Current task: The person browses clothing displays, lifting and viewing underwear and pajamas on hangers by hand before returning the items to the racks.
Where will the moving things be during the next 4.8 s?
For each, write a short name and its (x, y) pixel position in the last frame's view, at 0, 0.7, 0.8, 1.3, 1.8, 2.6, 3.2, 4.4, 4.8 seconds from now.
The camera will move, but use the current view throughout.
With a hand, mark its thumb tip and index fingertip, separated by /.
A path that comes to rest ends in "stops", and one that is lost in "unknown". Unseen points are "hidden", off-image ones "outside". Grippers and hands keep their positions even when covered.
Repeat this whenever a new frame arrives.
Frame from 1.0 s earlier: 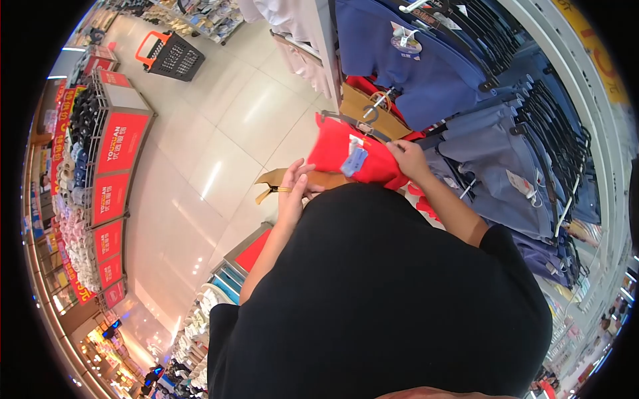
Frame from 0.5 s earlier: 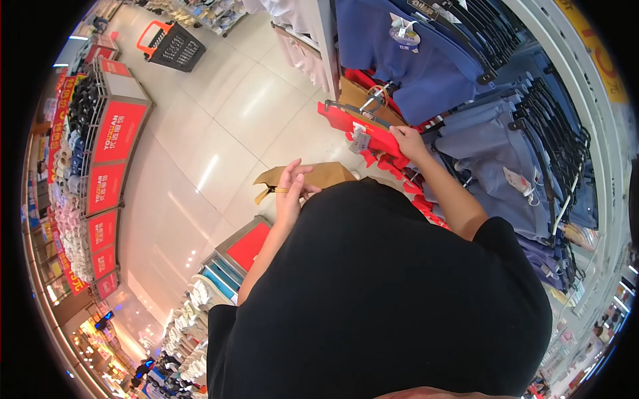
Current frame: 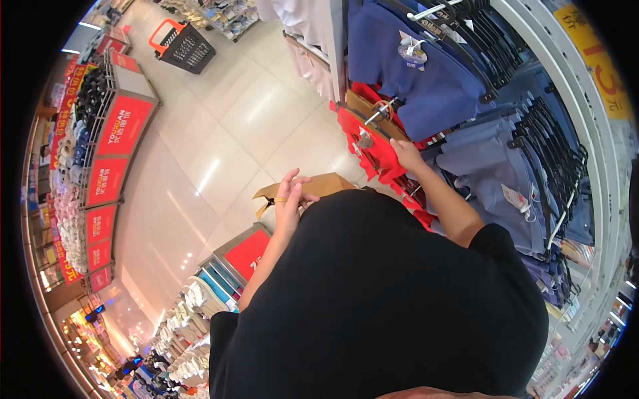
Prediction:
red underwear on hanger: (369, 143) (365, 129) stops
dark blue boxer briefs on hanger: (411, 72) (411, 72) (400, 77) (347, 102) (381, 144) (390, 80) (409, 70) stops
light grey-blue boxer briefs on hanger: (494, 185) (494, 185) (494, 185) (494, 185) (494, 185) (494, 185) (494, 185) (469, 247) (475, 237)
brown paper bag: (310, 188) (299, 172) (295, 168) (276, 144) (268, 120) (247, 119) (289, 141) (385, 213) (381, 192)
left hand: (297, 184)/(297, 170) (301, 173)/(299, 153) (296, 168)/(294, 149) (302, 143)/(273, 99) (304, 136)/(307, 131) (273, 123)/(278, 124) (302, 150)/(308, 143) (406, 227)/(417, 186) (405, 207)/(407, 203)
right hand: (390, 140)/(392, 147) (450, 67)/(467, 49) (451, 62)/(462, 53) (428, 82)/(441, 81) (441, 111)/(467, 118) (453, 59)/(475, 72) (532, 197)/(572, 228) (516, 271)/(528, 276) (528, 286)/(534, 296)

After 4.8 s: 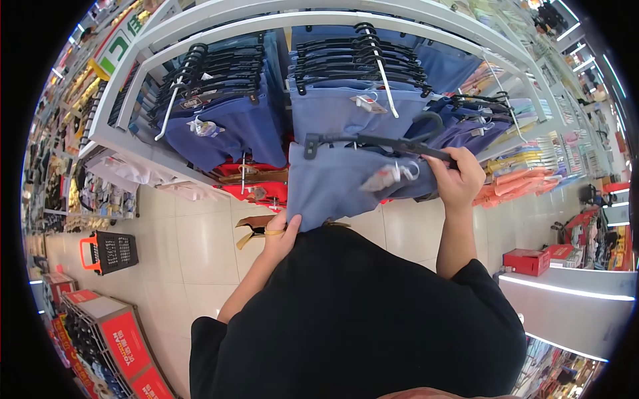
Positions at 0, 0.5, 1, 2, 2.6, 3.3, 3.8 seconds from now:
light grey-blue boxer briefs on hanger: (351, 180) (346, 177) (341, 160) (359, 134) stops
brown paper bag: (275, 225) (272, 226) (269, 239) (239, 257) (181, 265) (194, 240) (168, 272)
left hand: (298, 217)/(299, 213) (294, 220)/(297, 214) (299, 227)/(293, 220) (250, 241)/(245, 231) (198, 251)/(194, 243) (194, 239)/(193, 235) (176, 260)/(176, 258)
right hand: (426, 155)/(443, 153) (410, 140)/(426, 137) (398, 120)/(414, 117) (279, 155)/(273, 126) (218, 128)/(216, 94) (251, 207)/(261, 194) (238, 232)/(240, 225)

